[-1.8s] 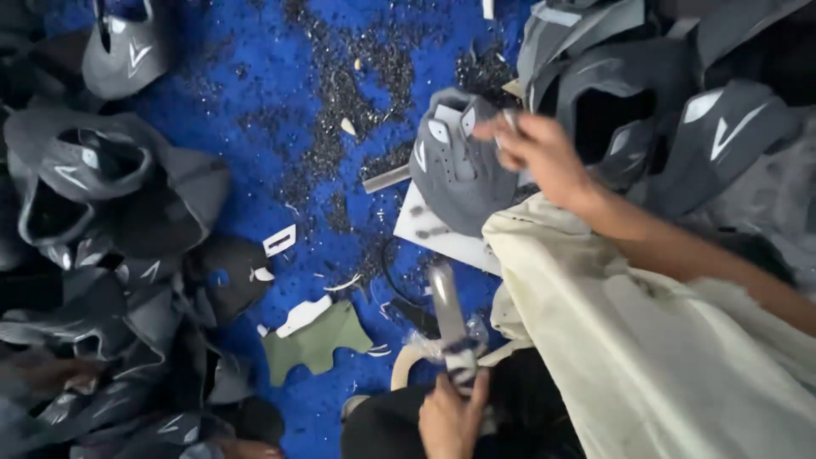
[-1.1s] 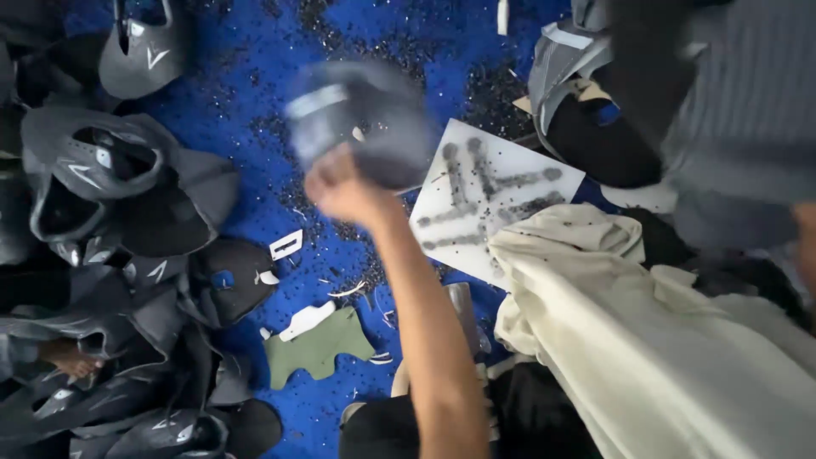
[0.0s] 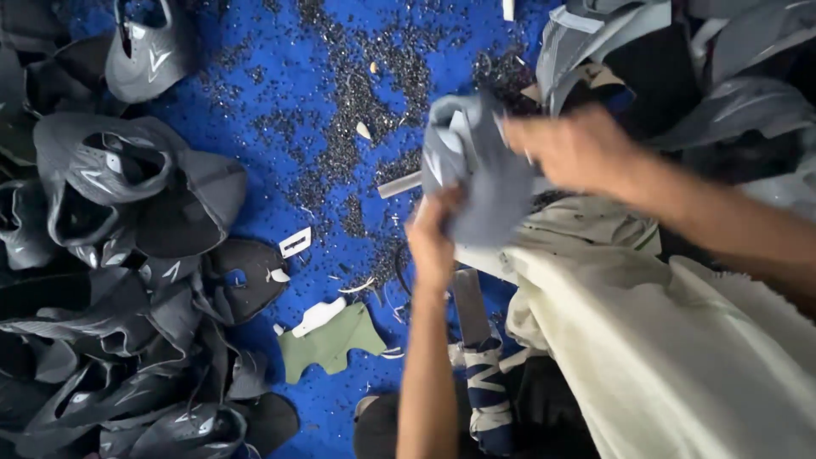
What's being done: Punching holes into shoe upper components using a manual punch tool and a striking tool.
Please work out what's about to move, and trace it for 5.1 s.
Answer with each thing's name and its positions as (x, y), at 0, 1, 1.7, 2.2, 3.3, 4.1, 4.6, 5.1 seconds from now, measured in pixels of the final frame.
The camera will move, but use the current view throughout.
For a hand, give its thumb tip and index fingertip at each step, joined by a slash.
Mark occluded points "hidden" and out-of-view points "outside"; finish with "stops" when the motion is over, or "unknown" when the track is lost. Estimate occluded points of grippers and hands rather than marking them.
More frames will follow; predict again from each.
metal hole punch: (525, 149) (513, 160) (486, 170) (502, 118) hidden (478, 99) (487, 86) (453, 159)
metal striking bar with wrapped handle: (481, 357) (481, 357) (428, 335) (465, 269) (481, 226) (422, 264) (450, 247) outside
left hand: (442, 213)/(453, 192) (506, 300)/(489, 266) (508, 380)/(442, 342) (509, 307)/(481, 301) (513, 278)/(477, 263) (491, 291)/(456, 290) (293, 290)/(281, 290) (408, 313)/(397, 315)
right hand: (536, 149)/(508, 136) (517, 177)/(506, 167) (487, 178)/(475, 174) (492, 133)/(488, 143) (488, 160)/(476, 154) (470, 95)/(467, 103) (459, 131)/(447, 129) (449, 163)/(446, 167)

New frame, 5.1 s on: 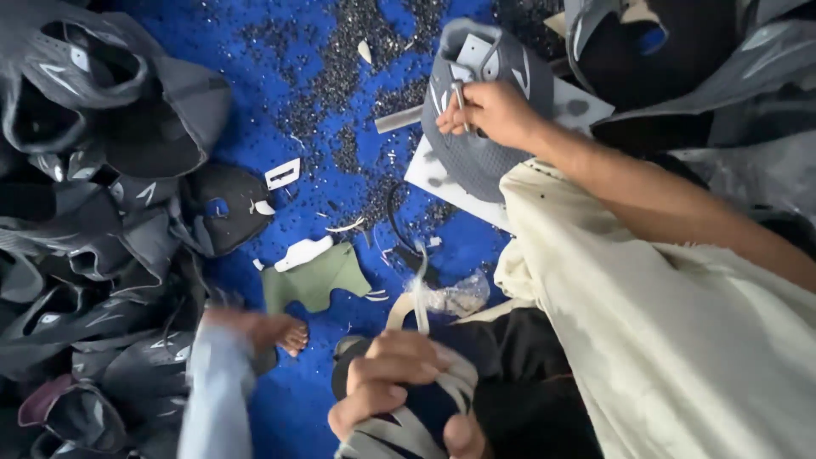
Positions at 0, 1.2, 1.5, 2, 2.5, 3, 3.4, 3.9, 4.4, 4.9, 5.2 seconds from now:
metal hole punch: (462, 107) (464, 99) (466, 62) (477, 41) (546, 19) outside outside outside outside (519, 32) (515, 58)
metal striking bar with wrapped handle: (402, 427) (429, 313) (412, 217) (435, 195) (455, 148) (473, 317) stops
gray shoe upper with white logos: (485, 112) (485, 112) (485, 112) (485, 112) (485, 112) (485, 112) (436, 28) hidden hidden hidden hidden
patterned gray shoe upper with light blue trim: (644, 45) (644, 45) (644, 45) (644, 45) (644, 45) (653, 19) (736, 9) (460, 137) (475, 8) (489, 118) (492, 112)
left hand: (397, 266)/(386, 267) (478, 240)/(449, 234) (478, 245)/(445, 242) (483, 240)/(455, 241) (481, 209)/(447, 195) (441, 232)/(406, 216) (398, 35)/(370, 28) (427, 196)/(415, 181) (427, 67)/(433, 34) (499, 217)/(503, 173) (506, 241)/(504, 202)
right hand: (456, 112)/(453, 116) (456, 111)/(451, 105) (457, 62)/(456, 69) (469, 38)/(466, 46) (465, 95)/(452, 80) outside (690, 84)/(717, 43) (525, 160)/(549, 118) outside (564, 164)/(540, 137) (541, 146)/(543, 142)

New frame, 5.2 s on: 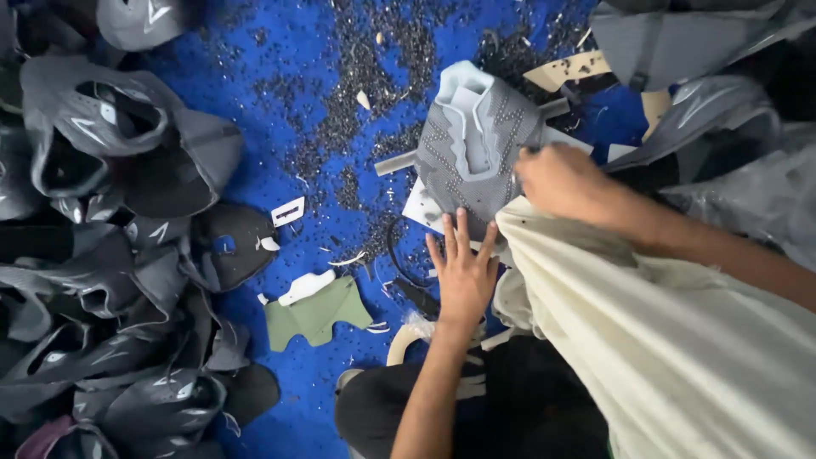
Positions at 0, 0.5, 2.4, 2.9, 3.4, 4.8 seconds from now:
metal hole punch: (496, 99) (492, 133) (481, 114) (481, 94) (479, 72) (456, 121)
metal striking bar with wrapped handle: (469, 357) (467, 312) (423, 374) (396, 377) (381, 237) (399, 245)
left hand: (497, 266)/(493, 228) (485, 348)/(444, 320) (484, 271)/(450, 273) (478, 301)/(424, 308) (477, 265)/(438, 259) (471, 285)/(441, 279)
right hand: (526, 176)/(528, 172) (481, 133)/(476, 135) (478, 123)/(477, 129) (471, 95)/(465, 98) (472, 59)/(472, 70) (448, 124)/(443, 127)

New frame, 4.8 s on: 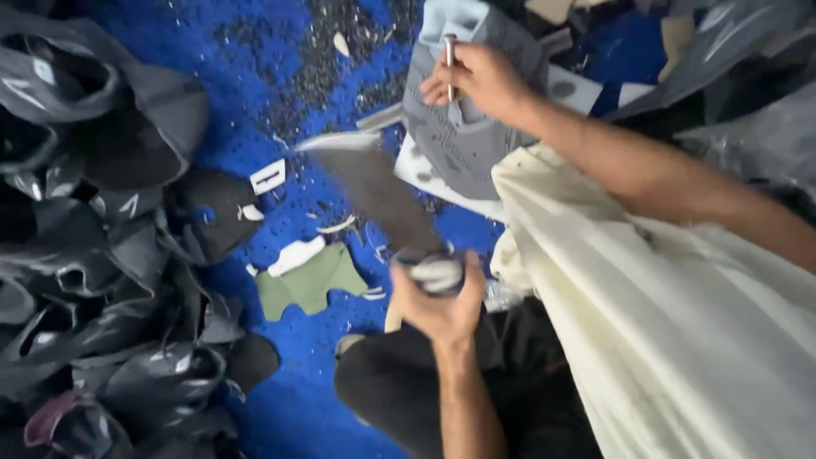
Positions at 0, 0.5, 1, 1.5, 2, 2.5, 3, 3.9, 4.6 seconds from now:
metal hole punch: (450, 69) (449, 54) (450, 38) (455, 2) (457, 37) outside hidden hidden (488, 86)
metal striking bar with wrapped handle: (393, 217) (373, 215) (396, 194) (399, 182) (429, 164) (459, 312) (459, 312) (459, 312) (453, 283)
gray shoe upper with white logos: outside outside outside outside outside outside (471, 103) (477, 106) (480, 99)
left hand: (473, 257)/(440, 251) (465, 244)/(431, 240) (477, 236)/(444, 231) (464, 227)/(435, 217) (469, 218)/(438, 207) (444, 138)/(407, 134) (420, 110)/(370, 77) (448, 188)/(463, 159) (485, 320)/(434, 288)
right hand: (441, 72)/(436, 77) (438, 69)/(434, 82) (437, 51)/(431, 60) outside/(440, 7) (444, 43)/(441, 47) outside (516, 175)/(501, 160) (544, 151)/(509, 120) (480, 93)/(475, 93)

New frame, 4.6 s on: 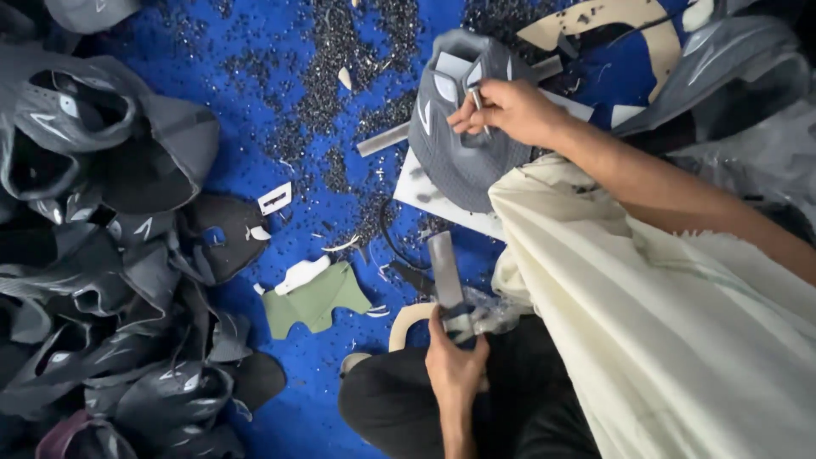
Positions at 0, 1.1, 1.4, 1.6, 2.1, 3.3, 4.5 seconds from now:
metal hole punch: (479, 110) (478, 100) (475, 87) (474, 77) (474, 61) (461, 74) hidden
metal striking bar with wrapped handle: (450, 300) (391, 433) (466, 192) (357, 257) (393, 223) (409, 217) (440, 196)
left hand: (483, 337)/(433, 305) (477, 385)/(423, 359) (506, 244)/(472, 239) (476, 260)/(439, 259) (484, 259)/(437, 259) (474, 255)/(446, 256) (476, 238)/(451, 238)
right hand: (471, 116)/(467, 116) (468, 105)/(464, 109) (469, 123)/(461, 120) (467, 69)/(460, 78) (464, 58)/(462, 67) (456, 72)/(454, 80) (446, 135)/(429, 125)

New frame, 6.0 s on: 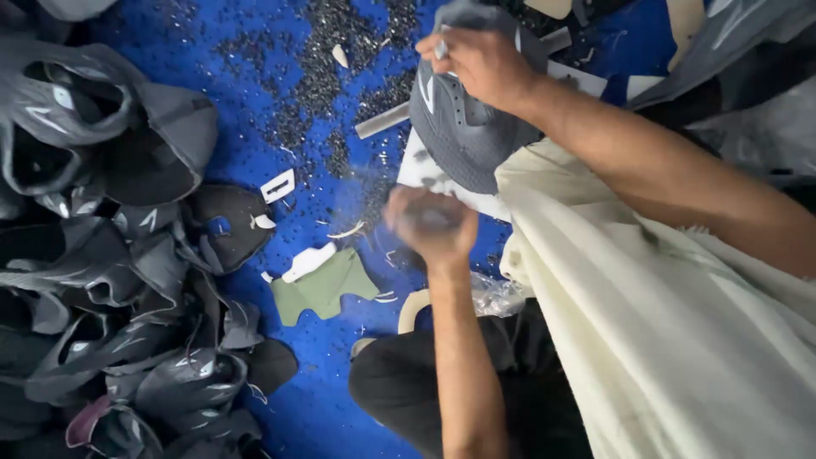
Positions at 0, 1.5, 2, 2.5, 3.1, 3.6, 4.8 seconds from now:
metal hole punch: (441, 52) (536, 129) hidden hidden (475, 93) (475, 120) (475, 63)
metal striking bar with wrapped handle: (414, 223) (485, 332) (485, 332) (485, 332) (475, 301) (426, 346) (403, 404)
gray shoe upper with white logos: hidden (440, 156) (428, 4) (467, 93) (472, 103) stops
left hand: (473, 195)/(431, 180) (419, 216)/(337, 214) (391, 69)/(390, 22) (493, 198)/(492, 165) (501, 326)/(461, 302) (497, 264)/(448, 245) (483, 301)/(429, 284)
right hand: (441, 53)/(428, 46) (523, 120)/(503, 93) unknown

